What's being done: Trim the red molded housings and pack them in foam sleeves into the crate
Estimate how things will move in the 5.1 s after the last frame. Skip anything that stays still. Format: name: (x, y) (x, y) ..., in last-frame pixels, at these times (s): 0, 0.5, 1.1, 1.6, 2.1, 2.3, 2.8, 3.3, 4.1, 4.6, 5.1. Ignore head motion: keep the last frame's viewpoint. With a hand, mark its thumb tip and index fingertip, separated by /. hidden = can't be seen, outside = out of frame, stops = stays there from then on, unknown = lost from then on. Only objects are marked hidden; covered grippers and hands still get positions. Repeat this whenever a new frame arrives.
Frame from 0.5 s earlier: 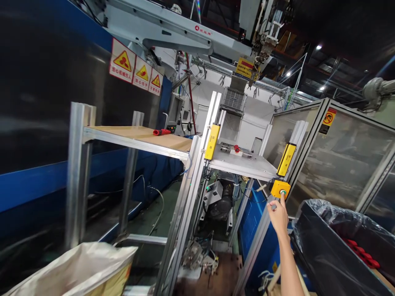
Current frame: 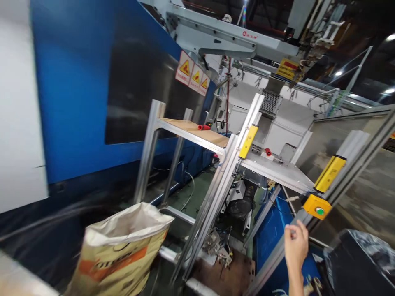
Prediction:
right hand: (284, 226)/(283, 230) outside unknown

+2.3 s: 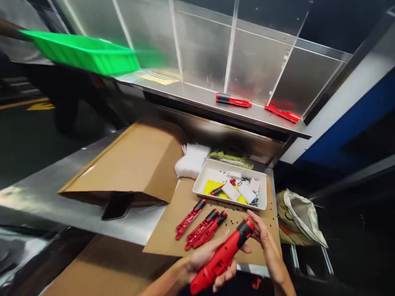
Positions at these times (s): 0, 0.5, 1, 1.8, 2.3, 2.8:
red housing with black grip: (222, 257) (233, 250) (225, 233) (208, 197) (223, 209) (228, 211)
metal nail clipper: (238, 238) (238, 238) (238, 235) (238, 231) (270, 229) (251, 248)
left hand: (228, 226)/(251, 254) (238, 233)/(256, 264) (233, 220)/(247, 240) (210, 190)/(218, 190) (224, 201)/(238, 201) (234, 208)/(244, 208)
right hand: (267, 227)/(251, 213) (262, 229)/(250, 219) (252, 234)/(244, 219) (237, 231)/(240, 232) (269, 233)/(277, 223) (246, 264)/(257, 255)

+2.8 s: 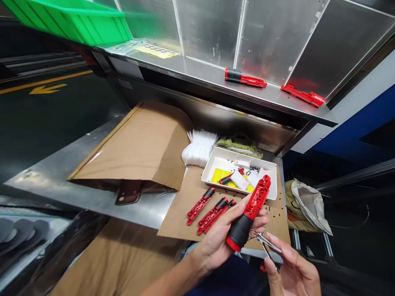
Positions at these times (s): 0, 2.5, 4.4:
red housing with black grip: (249, 213) (248, 219) outside
metal nail clipper: (268, 244) (264, 253) hidden
dark red smartphone: (129, 192) (129, 192) (122, 225)
left hand: (248, 202)/(260, 203) (247, 206)/(261, 210) outside/(44, 290)
right hand: (263, 261)/(277, 256) (265, 273)/(273, 268) (105, 245)/(132, 210)

